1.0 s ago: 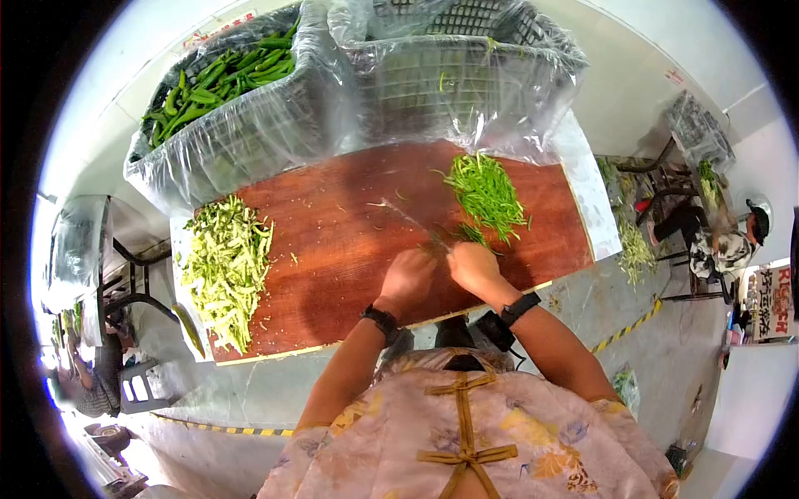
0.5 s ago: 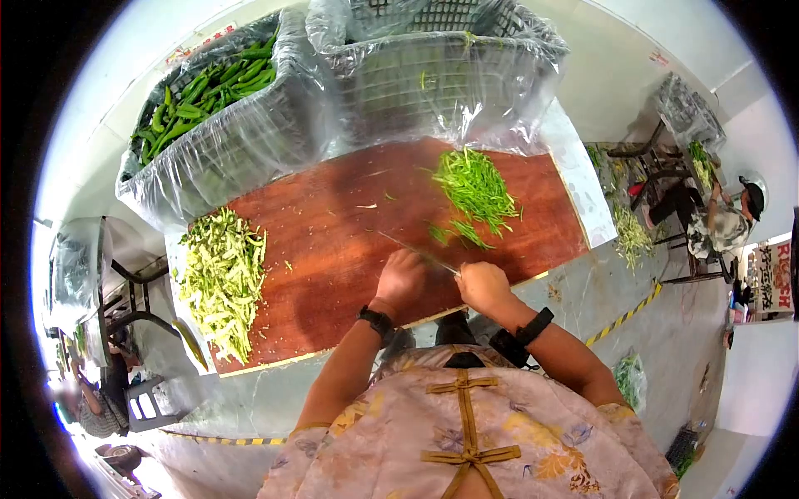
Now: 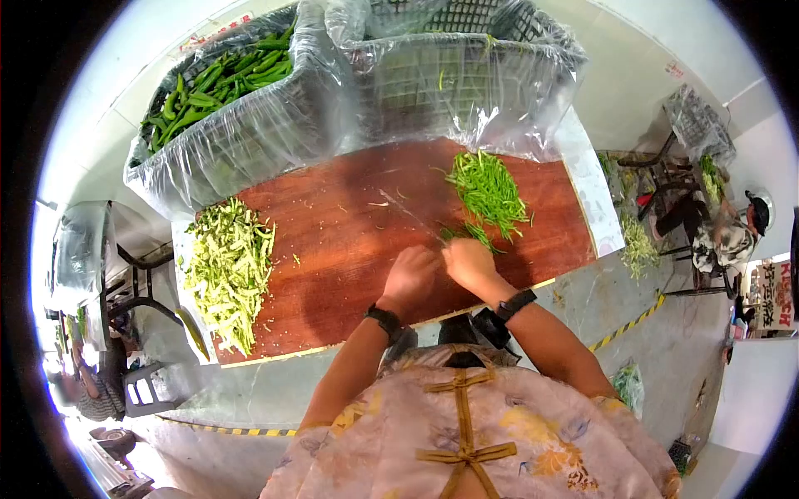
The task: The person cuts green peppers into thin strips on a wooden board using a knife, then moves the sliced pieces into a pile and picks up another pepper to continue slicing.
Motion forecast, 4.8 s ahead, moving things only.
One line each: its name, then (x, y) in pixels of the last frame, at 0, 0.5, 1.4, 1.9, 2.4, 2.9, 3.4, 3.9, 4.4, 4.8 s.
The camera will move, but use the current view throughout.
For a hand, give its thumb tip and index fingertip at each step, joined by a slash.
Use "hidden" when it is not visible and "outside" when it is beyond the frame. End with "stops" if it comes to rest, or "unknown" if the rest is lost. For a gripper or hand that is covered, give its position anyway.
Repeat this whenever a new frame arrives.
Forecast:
steel cleaver: (418, 221) (434, 255) (435, 253) (423, 235) (447, 246) (439, 255) (433, 244) (442, 232) (529, 216) (512, 184)
right hand: (443, 251)/(453, 255) (463, 281)/(472, 284) (461, 282)/(472, 285) (449, 266)/(459, 269) (469, 279)/(480, 282) (465, 283)/(476, 287) (457, 276)/(468, 278) (463, 265)/(472, 268) (535, 249)/(541, 248) (525, 212)/(534, 217)

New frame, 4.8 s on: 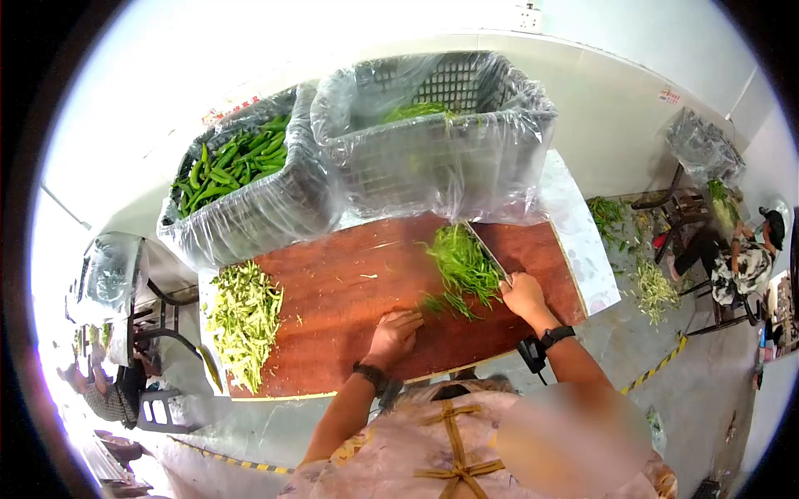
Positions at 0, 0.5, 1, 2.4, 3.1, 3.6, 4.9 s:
steel cleaver: (488, 253) (509, 268) (519, 277) (522, 268) (530, 279) (534, 283) (528, 283)
pile of thin green pepper strips: (463, 263) (461, 277) (459, 279) (458, 280) (448, 280) (452, 284) (448, 289)
left hand: (413, 328)/(421, 317) (454, 292)/(469, 255) (462, 247)/(468, 233) (467, 283)/(468, 235) (457, 255)/(461, 223) (463, 266)/(470, 252) (459, 247)/(447, 227)
right hand: (501, 279)/(512, 283) (521, 293)/(531, 299) (531, 304)/(539, 309) (536, 289)/(543, 297) (543, 304)/(549, 310) stops

